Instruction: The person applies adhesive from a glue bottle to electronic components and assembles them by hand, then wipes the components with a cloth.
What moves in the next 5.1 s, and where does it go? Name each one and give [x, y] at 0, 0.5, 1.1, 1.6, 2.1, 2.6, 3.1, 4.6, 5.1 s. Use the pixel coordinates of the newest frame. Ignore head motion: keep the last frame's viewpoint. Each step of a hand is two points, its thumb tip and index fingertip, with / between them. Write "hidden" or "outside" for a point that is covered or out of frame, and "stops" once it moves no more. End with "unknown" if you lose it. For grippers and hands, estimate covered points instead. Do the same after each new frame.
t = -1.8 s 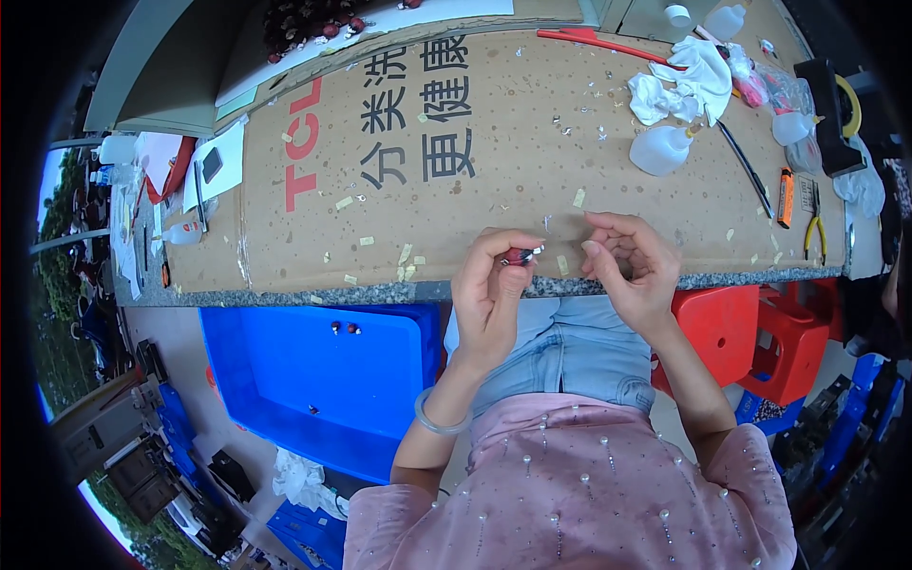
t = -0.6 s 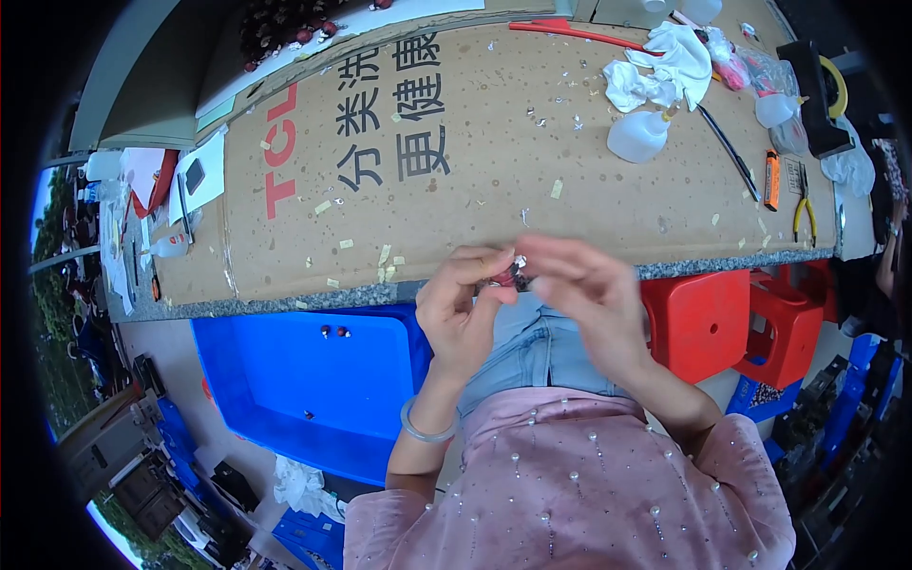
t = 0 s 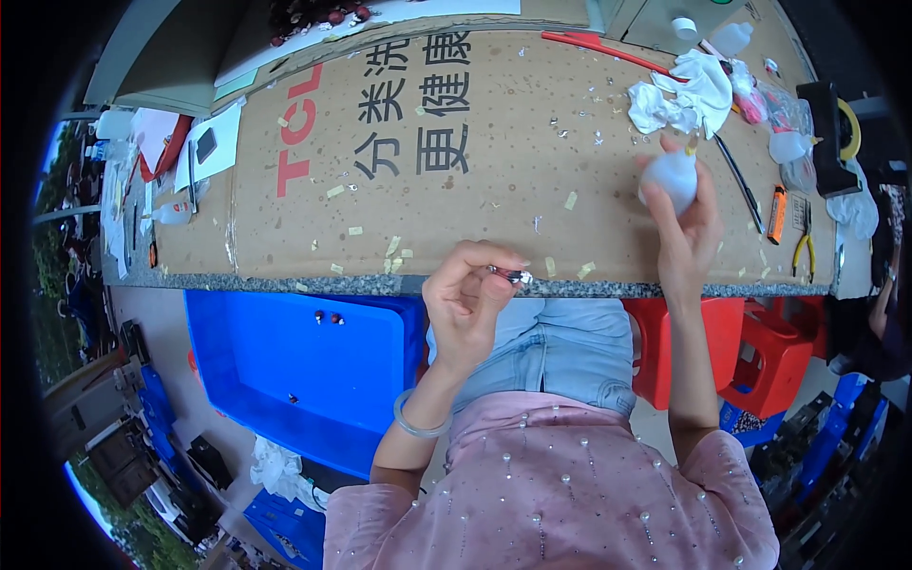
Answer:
small dark red earphone component: [512, 276] [511, 277] [504, 279] [503, 275] [503, 275] [508, 265] [528, 273] [528, 331] [526, 336]
translucent glue bottle with yellow nozzle: [670, 181] [607, 322] [592, 323] [592, 323] [593, 324] [642, 262] [655, 159] stops
left hand: [506, 272]/[512, 262] [509, 275]/[513, 262] [506, 280]/[507, 262] [504, 277]/[507, 261] [506, 277]/[509, 260] [510, 273]/[505, 250] [536, 284]/[518, 254] [529, 343]/[532, 317] [529, 346]/[530, 323]
right hand: [647, 187]/[668, 149] [580, 334]/[618, 291] [571, 331]/[601, 293] [574, 331]/[600, 293] [573, 330]/[600, 293] [619, 271]/[643, 230] [681, 206]/[716, 178] [549, 330]/[524, 301] [546, 336]/[528, 312]

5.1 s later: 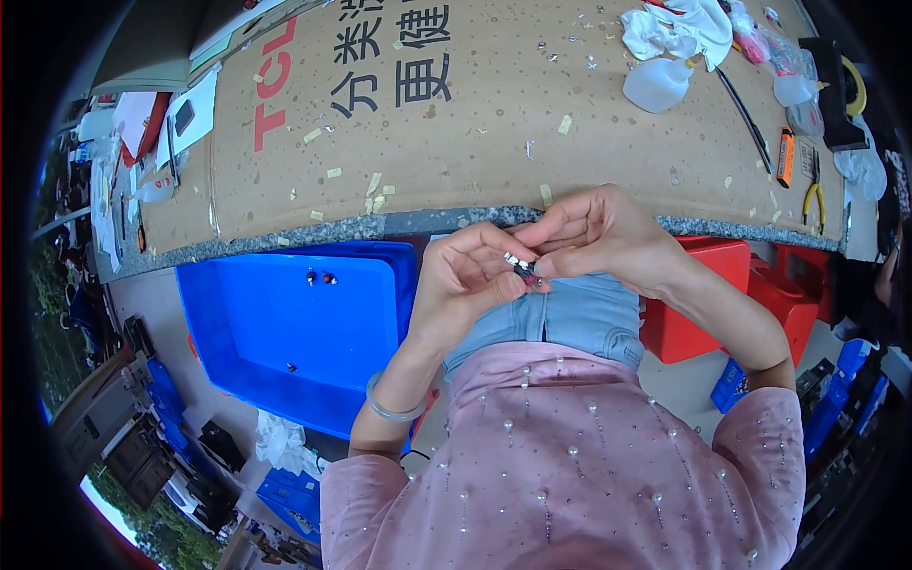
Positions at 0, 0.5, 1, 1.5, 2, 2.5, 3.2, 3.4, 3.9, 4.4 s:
small dark red earphone component: [524, 272] [524, 279] [518, 298] [512, 290] [497, 364] [499, 355] [539, 318] [562, 310] [612, 295] [609, 312]
left hand: [528, 283]/[527, 258] [526, 289]/[527, 264] [522, 315]/[520, 284] [518, 307]/[508, 247] [500, 367]/[482, 309] [478, 400]/[467, 352] [517, 358]/[518, 332] [543, 352]/[546, 326] [599, 330]/[607, 302] [600, 345]/[612, 317]
right hand: [547, 271]/[525, 246] [546, 282]/[524, 253] [546, 302]/[525, 273] [536, 292]/[514, 245] [530, 372]/[499, 306] [531, 351]/[516, 278] [566, 319]/[558, 247] [587, 314]/[579, 248] [630, 296]/[626, 241] [632, 314]/[629, 264]

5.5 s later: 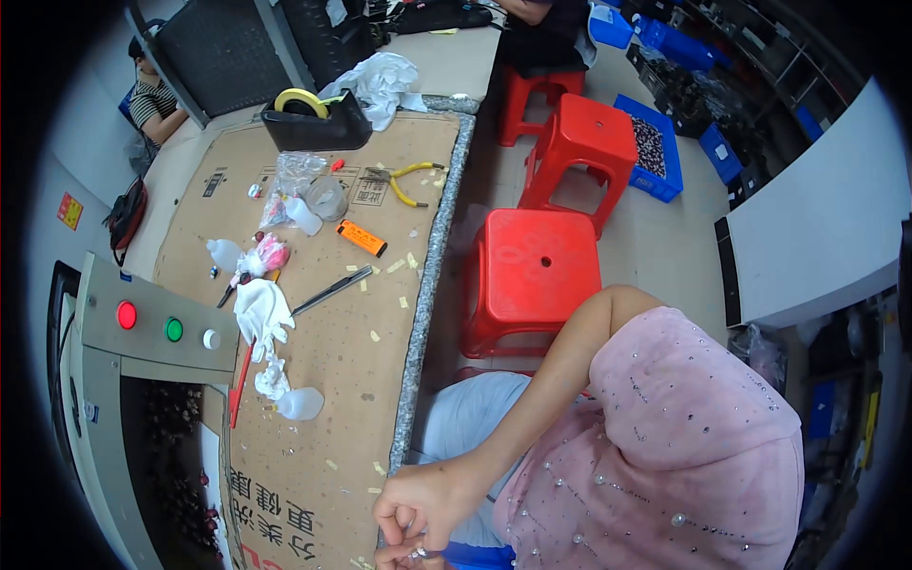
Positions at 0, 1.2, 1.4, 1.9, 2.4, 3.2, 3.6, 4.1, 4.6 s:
small dark red earphone component: [419, 553] [422, 550] [424, 551] [426, 554] [430, 557] outside outside [313, 527] [313, 548]
left hand: [434, 554]/[407, 548] [437, 553]/[414, 548] [435, 552]/[411, 549] [435, 556]/[416, 559] [439, 553]/[416, 559] outside outside [325, 528]/[302, 523] [326, 546]/[305, 540]
right hand: [433, 550]/[407, 539] [432, 552]/[406, 543] [431, 551]/[404, 543] [445, 564]/[413, 556] [449, 554]/[413, 547] outside outside/[307, 559] [319, 529]/[295, 509] [319, 557]/[292, 539]

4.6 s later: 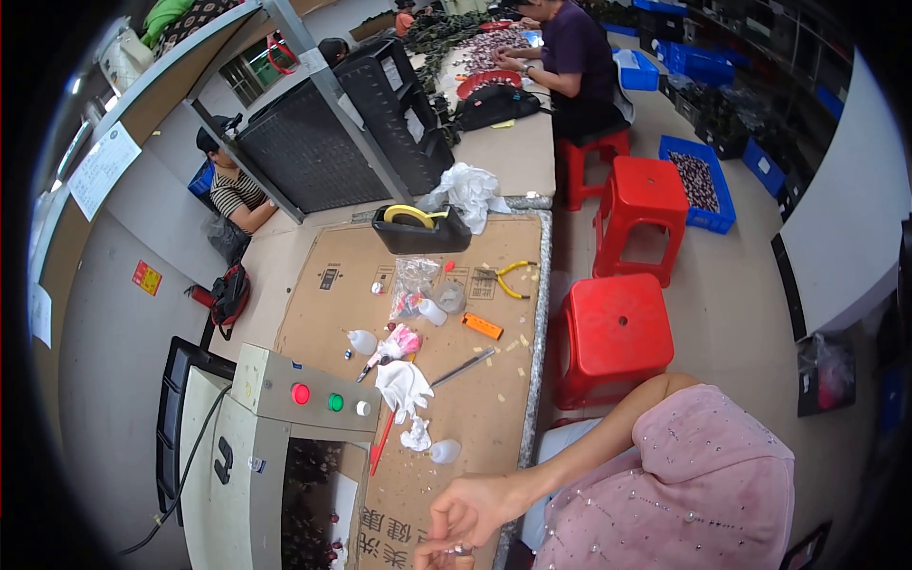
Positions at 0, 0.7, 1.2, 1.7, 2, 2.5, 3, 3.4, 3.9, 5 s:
small dark red earphone component: [459, 549] [462, 556] [472, 558] [474, 554] [477, 548] [468, 535] [479, 535] [482, 527] stops
left hand: [467, 549]/[451, 546] [471, 553]/[457, 552] [477, 553]/[465, 552] [483, 549]/[465, 548] [488, 545]/[467, 542] [480, 536]/[461, 528] [488, 534]/[472, 527] [491, 528]/[474, 520] stops
right hand: [467, 552]/[444, 543] [469, 560]/[453, 550] [482, 557]/[459, 551] [486, 550]/[461, 547] [489, 544]/[464, 540] [471, 535]/[455, 529] [482, 530]/[470, 526] [486, 524]/[467, 519] [487, 522]/[473, 517] [485, 519]/[477, 518]

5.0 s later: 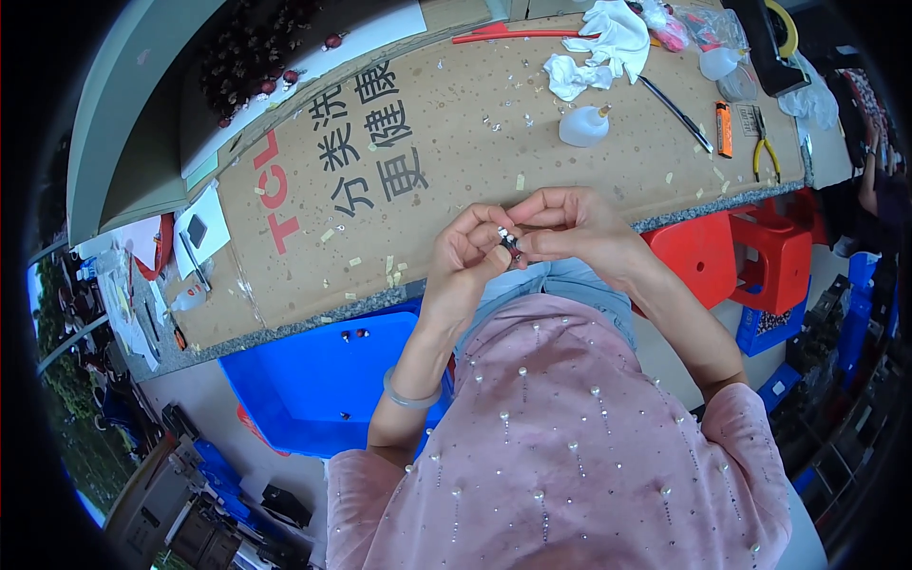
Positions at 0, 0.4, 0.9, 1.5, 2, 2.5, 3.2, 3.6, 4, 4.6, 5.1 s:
small dark red earphone component: [509, 242] [509, 243] [509, 243] [510, 246] [510, 244] [505, 240] [503, 238] [489, 228] [478, 226] stops
left hand: [512, 251]/[512, 227] [512, 250]/[509, 225] [513, 249]/[513, 224] [518, 252]/[509, 224] [513, 255]/[512, 225] [509, 251]/[509, 220] [507, 248]/[510, 218] [492, 235]/[488, 210] [474, 234]/[466, 217] [486, 240]/[469, 219] [481, 238]/[462, 215]
right hand: [526, 244]/[512, 227] [522, 245]/[511, 228] [522, 247]/[512, 226] [527, 249]/[510, 222] [526, 249]/[510, 218] [522, 244]/[505, 215] [516, 236]/[505, 213] [514, 213]/[503, 202] [512, 237]/[504, 210] stops

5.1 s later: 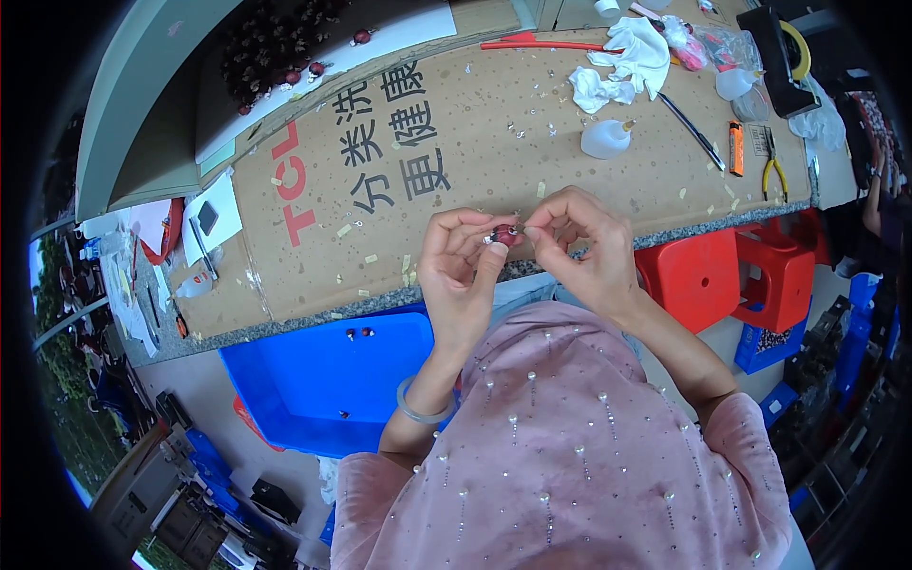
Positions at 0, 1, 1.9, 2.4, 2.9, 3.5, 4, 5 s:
small dark red earphone component: [504, 234] [503, 239] [508, 240] [506, 237] [506, 238] [508, 248] [504, 259] [514, 264]
left hand: [503, 241]/[486, 217] [505, 246]/[494, 220] [502, 242]/[493, 212] [493, 237]/[498, 212] [505, 244]/[503, 216] [508, 253]/[513, 233] [506, 256]/[509, 246] [524, 275]/[515, 247]
right hand: [538, 237]/[532, 218] [543, 237]/[546, 230] [530, 236]/[512, 221] [528, 231]/[513, 221] [539, 239]/[531, 233] [529, 243]/[524, 236] [526, 256]/[526, 252] [538, 271]/[537, 264]

